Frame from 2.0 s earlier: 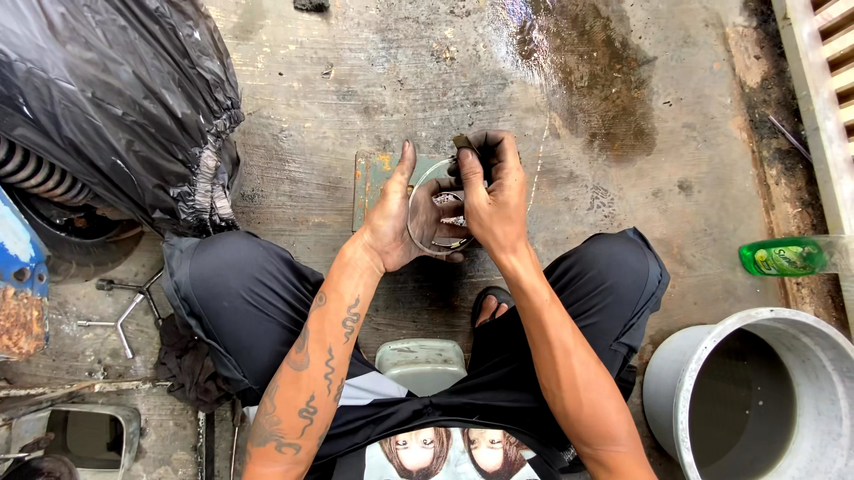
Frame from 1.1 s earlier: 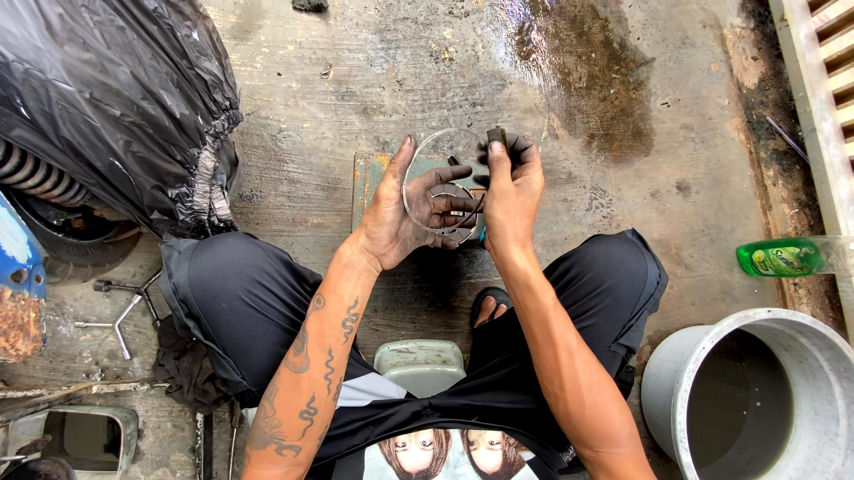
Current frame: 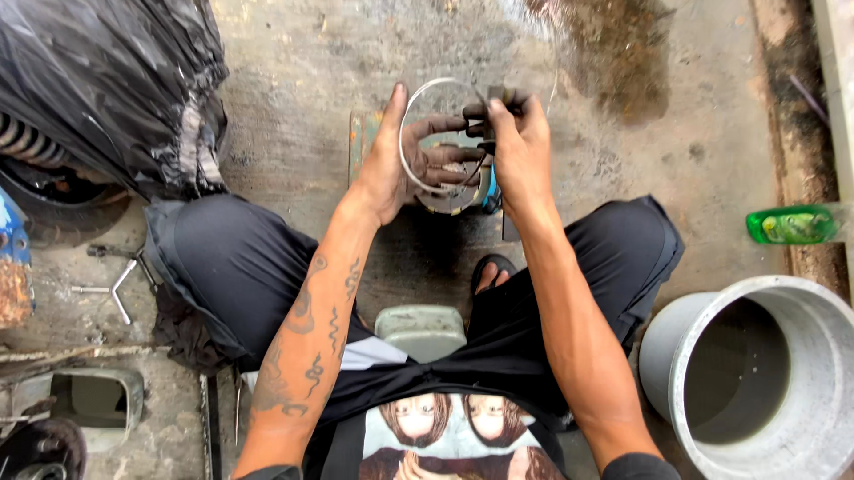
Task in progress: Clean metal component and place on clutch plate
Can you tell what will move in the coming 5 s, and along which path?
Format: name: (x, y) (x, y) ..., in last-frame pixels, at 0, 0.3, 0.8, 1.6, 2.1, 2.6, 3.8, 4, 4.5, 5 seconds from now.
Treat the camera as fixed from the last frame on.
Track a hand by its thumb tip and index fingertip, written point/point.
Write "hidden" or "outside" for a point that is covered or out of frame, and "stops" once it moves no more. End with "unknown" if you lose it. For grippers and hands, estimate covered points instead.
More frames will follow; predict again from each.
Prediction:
thin metal snap ring: (446, 136) (444, 159) (349, 116) (450, 126) (446, 142) (439, 112) (443, 153) (446, 163) (445, 170) (446, 171)
small dark piece of sandpaper: (498, 96) (461, 109) (457, 120) stops
left hand: (401, 88)/(468, 127) (423, 128)/(437, 136) (316, 106)/(332, 102) (411, 128)/(415, 124) (397, 123)/(407, 115) (403, 101)/(413, 104) (415, 134)/(420, 132) (418, 135)/(418, 136) (424, 147)/(416, 147) (426, 150)/(421, 147)
right hand: (496, 103)/(494, 104) (460, 115)/(462, 116) (389, 154)/(396, 155) (482, 138)/(477, 125) (492, 113)/(483, 122) (474, 114)/(459, 110) (471, 130)/(467, 129) (474, 144)/(474, 134) (462, 149)/(468, 123) (466, 159)/(467, 129)

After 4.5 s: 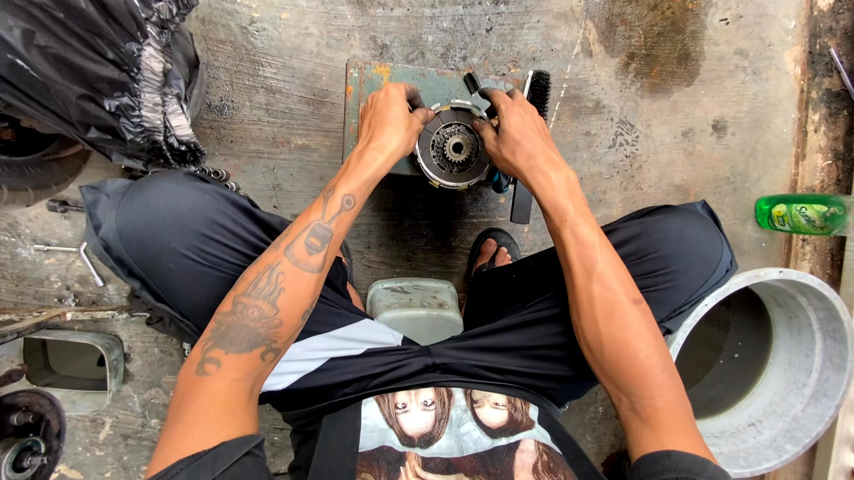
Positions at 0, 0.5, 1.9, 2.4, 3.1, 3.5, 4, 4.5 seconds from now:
thin metal snap ring: (454, 143) (455, 144) (458, 143) (456, 146) (456, 144) (456, 148) (459, 150) (453, 169)
left hand: (432, 114)/(422, 113) (433, 117)/(427, 114) (423, 134)/(420, 130) (423, 135)/(416, 131) (419, 130)/(422, 134) (426, 130)/(415, 131) (438, 127)/(434, 119) (429, 135)/(407, 130)
right hand: (475, 121)/(484, 89) (479, 134)/(483, 97) (430, 185)/(487, 103) (445, 155)/(494, 96) (432, 176)/(479, 102) (463, 141)/(497, 96) (492, 111)/(487, 114) (479, 138)/(495, 100)

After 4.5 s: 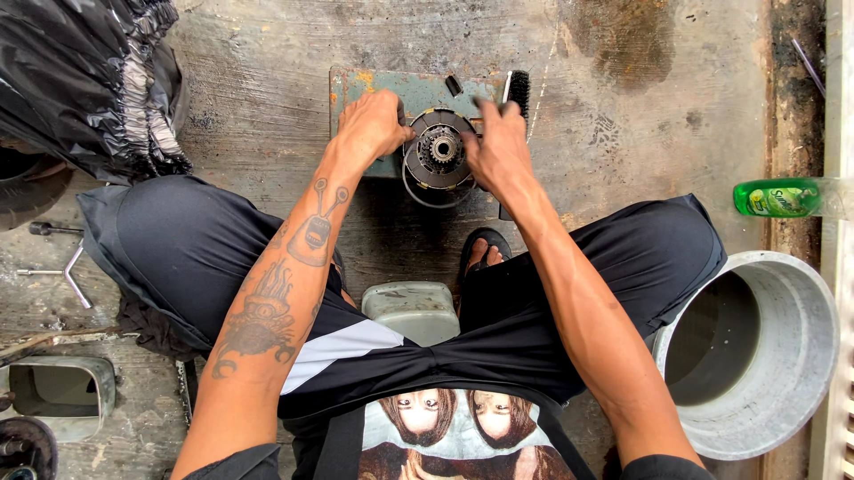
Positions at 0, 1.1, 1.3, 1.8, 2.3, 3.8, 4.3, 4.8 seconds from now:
thin metal snap ring: (439, 167) (443, 144) (446, 132) (439, 144) stops
left hand: (413, 135)/(391, 131) (429, 107)/(422, 107) (430, 107)/(427, 111) (416, 124)/(410, 126) (409, 130)/(399, 132) (411, 135)/(394, 134) (412, 151)/(383, 136) (413, 147)/(387, 129)
right hand: (462, 135)/(475, 98) (457, 122)/(484, 84) (421, 177)/(477, 83) (412, 182)/(460, 105) (413, 184)/(448, 126) (413, 186)/(451, 115) (482, 138)/(483, 119) (477, 126)/(478, 112)

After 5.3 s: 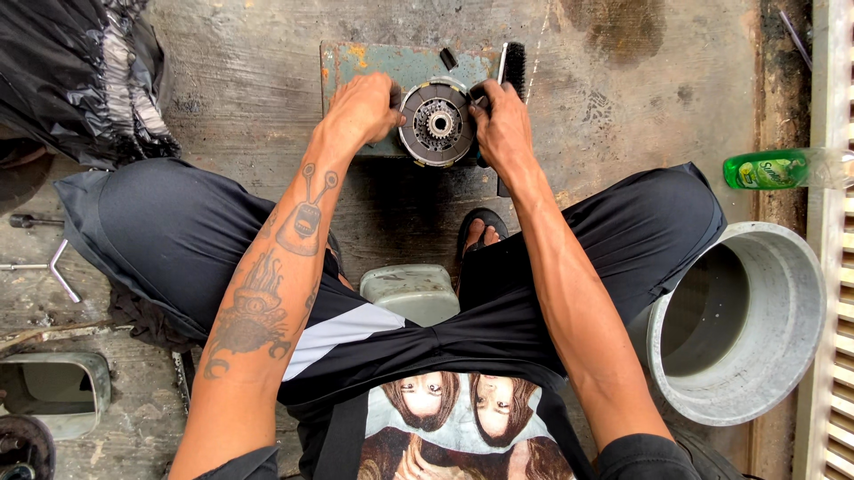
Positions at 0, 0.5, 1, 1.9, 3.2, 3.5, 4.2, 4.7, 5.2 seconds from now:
thin metal snap ring: (438, 120) (438, 121) (438, 120) (435, 137) (435, 133) (433, 132) (432, 132) (426, 136) (427, 140)
round clutch plate assembly with center gear: (439, 123) (439, 122) (439, 123) (435, 139) stops
left hand: (401, 121)/(394, 120) (404, 121)/(392, 112) (407, 120)/(396, 109) (392, 122)/(392, 123) (409, 111)/(393, 121) (415, 105)/(405, 112) (416, 107)/(408, 108) (420, 109)/(421, 97) (408, 108)/(410, 97)
right hand: (471, 107)/(476, 95) (473, 114)/(479, 95) (474, 115)/(478, 96) (459, 133)/(476, 95) (406, 176)/(462, 100) (401, 170)/(464, 88) (406, 164)/(457, 95) (401, 175)/(447, 90) (403, 183)/(455, 90)

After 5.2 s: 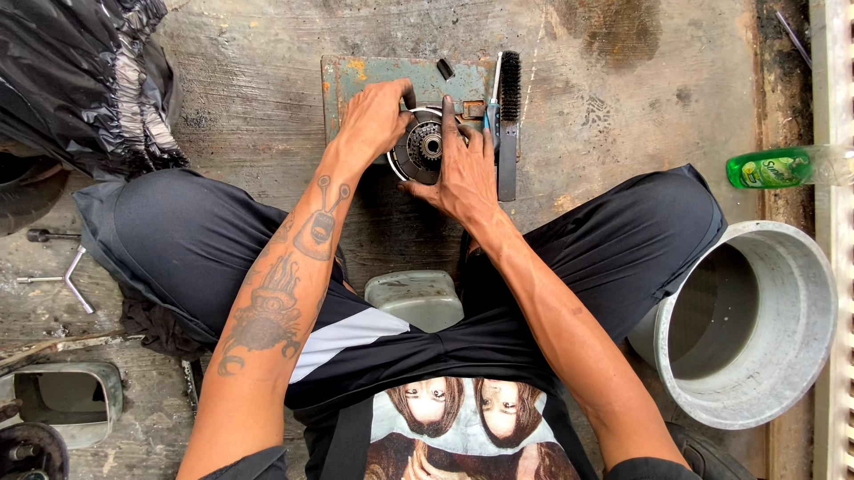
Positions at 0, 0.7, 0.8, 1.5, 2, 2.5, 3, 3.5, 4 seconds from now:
thin metal snap ring: (424, 147) (428, 144) (428, 145) (429, 148) (432, 147) (430, 145) (437, 133) (432, 141) (430, 141)
left hand: (406, 116)/(407, 105) (407, 113)/(402, 110) (407, 115)/(401, 113) (412, 120)/(398, 114) (416, 113)/(396, 115) (404, 122)/(384, 138) (409, 134)/(394, 128) (399, 142)/(389, 126) (392, 141)/(392, 128)
right hand: (402, 189)/(449, 98) (408, 188)/(451, 101) (412, 190)/(451, 102) (467, 150)/(484, 142) (470, 157)/(479, 158) (463, 165)/(472, 170) (463, 151)/(474, 159) (462, 160)/(484, 168) (411, 192)/(462, 104)

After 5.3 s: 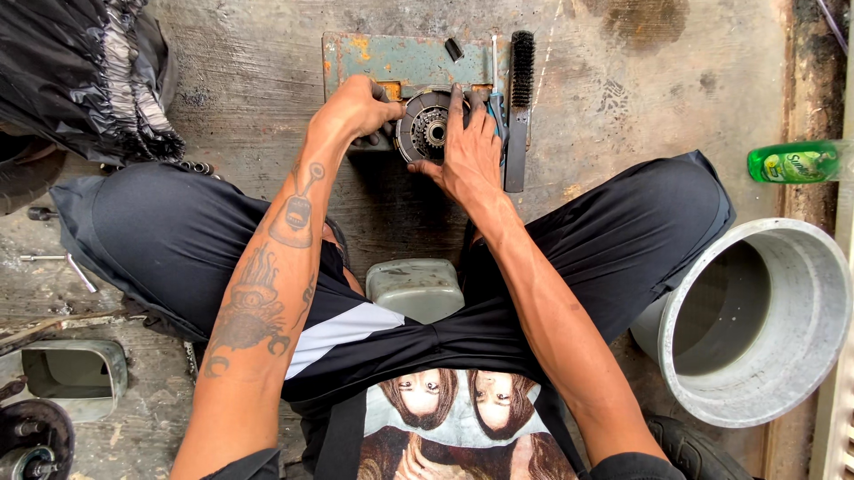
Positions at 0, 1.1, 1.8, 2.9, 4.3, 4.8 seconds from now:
left hand: (405, 109)/(393, 119) (407, 109)/(401, 102) (406, 115)/(405, 113) (423, 103)/(418, 86) (417, 107)/(403, 100) (400, 129)/(397, 118)
right hand: (407, 171)/(458, 83) (407, 168)/(463, 82) (406, 168)/(463, 84) (414, 146)/(466, 77) (460, 123)/(483, 90) (478, 119)/(480, 120)

